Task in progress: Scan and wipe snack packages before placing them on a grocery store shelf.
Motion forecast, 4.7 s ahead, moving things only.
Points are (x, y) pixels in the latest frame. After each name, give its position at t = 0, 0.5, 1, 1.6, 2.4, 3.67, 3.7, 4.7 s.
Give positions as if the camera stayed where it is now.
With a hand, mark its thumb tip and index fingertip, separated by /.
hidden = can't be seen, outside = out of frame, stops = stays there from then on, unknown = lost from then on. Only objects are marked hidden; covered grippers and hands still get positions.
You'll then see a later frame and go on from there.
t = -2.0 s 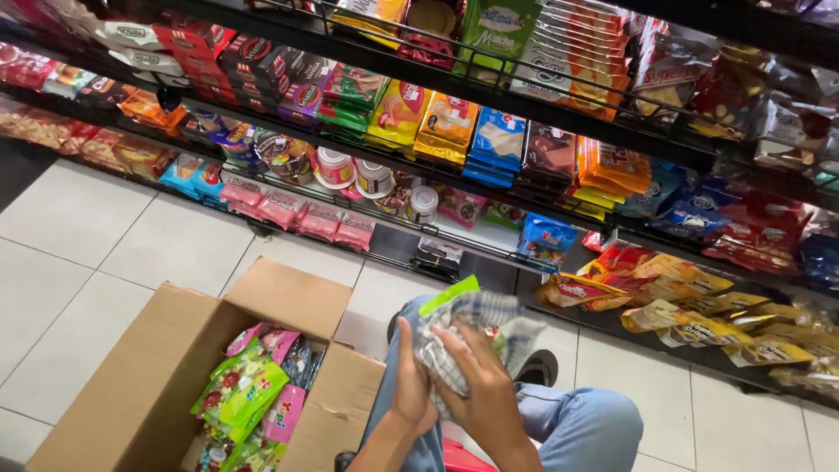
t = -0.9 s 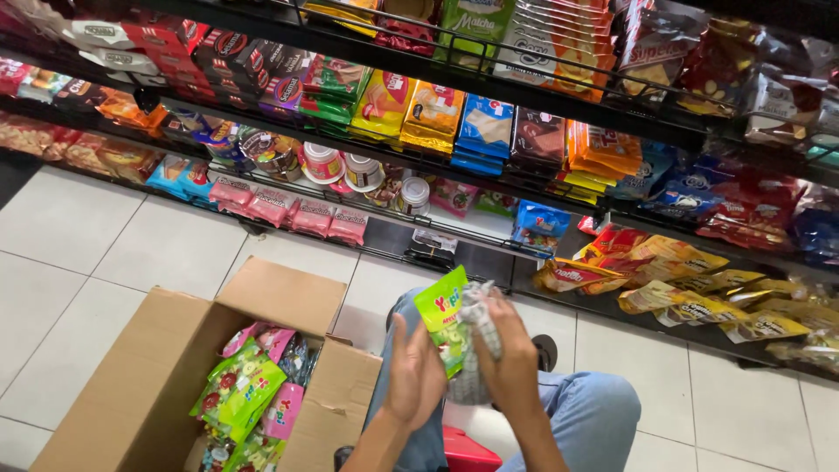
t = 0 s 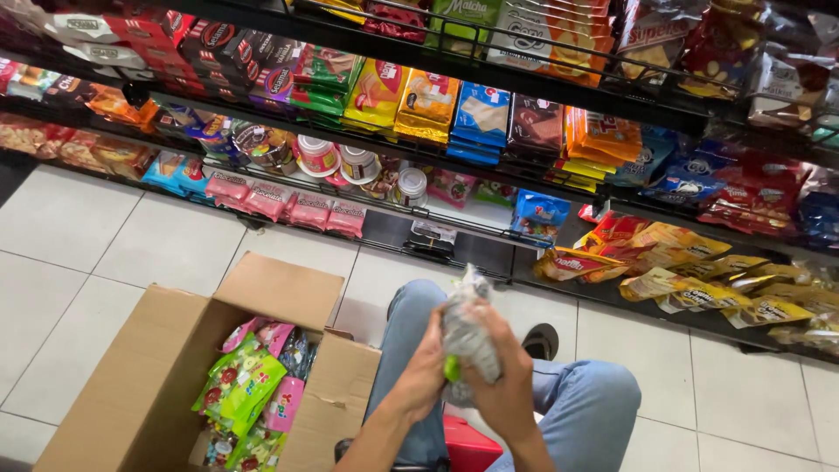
green Yupi candy packet: (452, 367) (441, 300) (430, 296) (463, 315) (408, 336) (328, 291) (329, 292) (355, 305)
checkered cloth: (469, 328) (447, 335) (429, 339) (427, 331) (437, 323) (445, 360) stops
black barcode scanner: (361, 456) (361, 456) (361, 456) (361, 456) (361, 456) (365, 467) (367, 466) (378, 380)
left hand: (459, 326)/(462, 301) (407, 309)/(452, 308) (407, 333)/(440, 318) (414, 337)/(447, 323) (383, 322)/(410, 301) (285, 293)/(316, 251) (286, 294)/(317, 251) (320, 304)/(351, 259)
right hand: (470, 346)/(486, 305) (437, 375)/(434, 334) (415, 388)/(414, 339) (412, 384)/(402, 337) (429, 337)/(427, 296) outside/(388, 450) outside/(392, 449) (414, 428)/(411, 422)

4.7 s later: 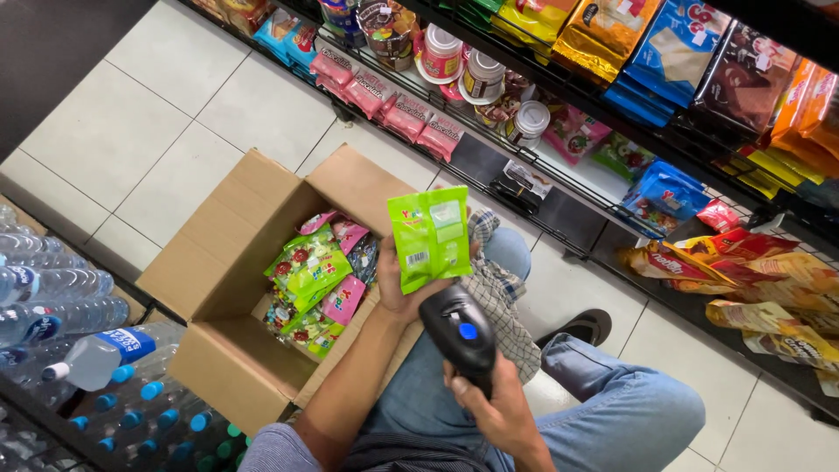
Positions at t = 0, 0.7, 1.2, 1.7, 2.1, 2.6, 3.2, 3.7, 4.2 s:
green Yupi candy packet: (430, 237) (431, 222) (572, 252) (603, 181) (612, 167) (608, 165) (615, 166) (612, 160) (609, 148)
black barcode scanner: (461, 336) (418, 380) hidden hidden hidden hidden hidden hidden hidden
left hand: (395, 227)/(437, 186) (417, 205)/(439, 189) (551, 262)/(551, 233) (580, 189)/(584, 172) (592, 162)/(599, 151) (591, 157)/(594, 143) (618, 200)/(621, 182) (622, 199)/(615, 176) (621, 190)/(623, 161)
right hand: (458, 378)/(454, 369) (445, 401)/(449, 346) (570, 279)/(578, 262) (667, 387)/(686, 371) (660, 427)/(694, 417) (658, 422)/(690, 412) (660, 421)/(691, 411) stops

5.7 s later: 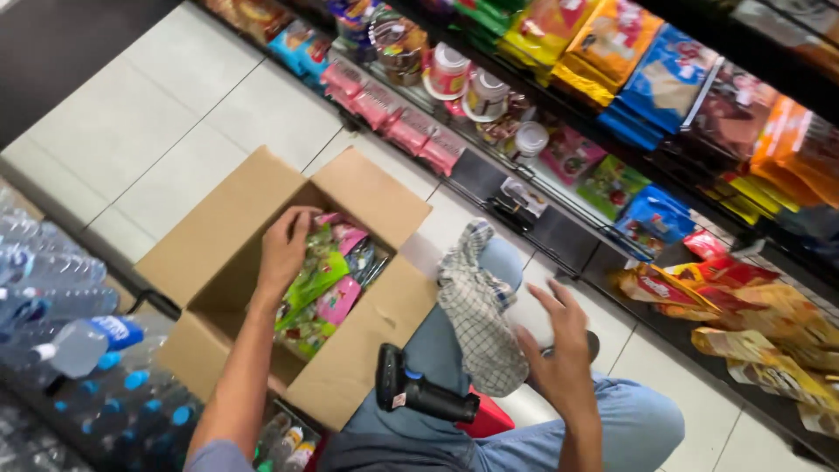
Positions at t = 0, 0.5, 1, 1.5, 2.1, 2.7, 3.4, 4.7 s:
green Yupi candy packet: (315, 269) (315, 269) (319, 264) (315, 260) (476, 249) (513, 278) (504, 265) (525, 291)
checkered cloth: (480, 315) (476, 323) (537, 326) (553, 346) (553, 329) (545, 293) (505, 278) (521, 352)
left hand: (311, 215)/(320, 214) (327, 281)/(300, 240) (329, 277)/(304, 233) (317, 249)/(310, 240) (425, 223)/(487, 223) (484, 260)/(538, 261) (467, 262)/(514, 259) (514, 277)/(535, 267)
right hand: (518, 329)/(536, 287) (470, 313)/(468, 276) (555, 306)/(563, 285) (577, 329)/(586, 303) (559, 347)/(590, 312) (514, 312)/(544, 274) (478, 314)/(501, 265) (563, 319)/(567, 301)

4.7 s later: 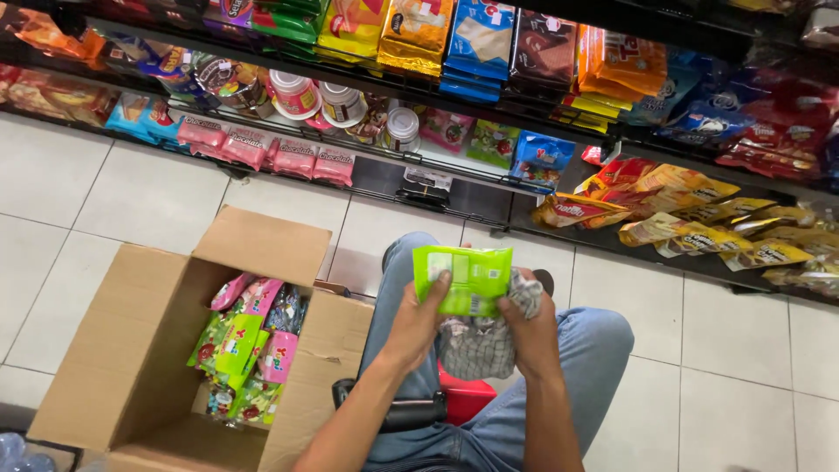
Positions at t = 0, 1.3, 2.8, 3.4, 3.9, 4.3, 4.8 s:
green Yupi candy packet: (463, 281) (449, 330) (422, 283) (424, 293) (401, 281) (369, 268) (353, 248)
checkered cloth: (485, 334) (449, 275) (467, 296) (452, 285) (585, 367) (579, 377) (579, 377)
left hand: (444, 277)/(462, 256) (428, 286)/(467, 274) (377, 257)/(427, 233) (401, 273)/(439, 253) (364, 263)/(425, 247) (338, 255)/(386, 240) (323, 252)/(328, 238)
right hand: (505, 293)/(503, 273) (439, 307)/(444, 261) (466, 320)/(460, 287) (455, 321)/(449, 283) (652, 339)/(662, 314) (582, 350)/(652, 312) (409, 446)/(397, 391)

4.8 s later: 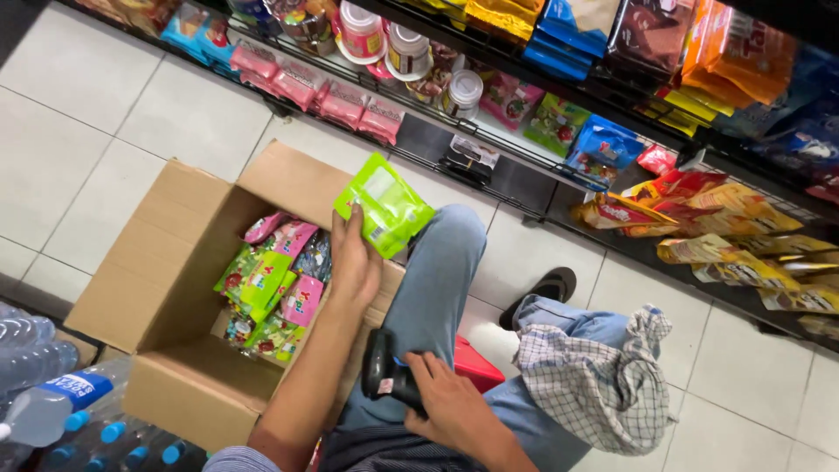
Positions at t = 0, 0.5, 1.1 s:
green Yupi candy packet: (384, 206) (422, 212) (449, 290)
black barcode scanner: (391, 374) (466, 320) (552, 299)
left hand: (354, 205)/(360, 191) (397, 209)/(405, 198) (460, 250)/(475, 245)
right hand: (407, 410)/(404, 356) (460, 356)/(467, 321) (501, 311)/(515, 290)

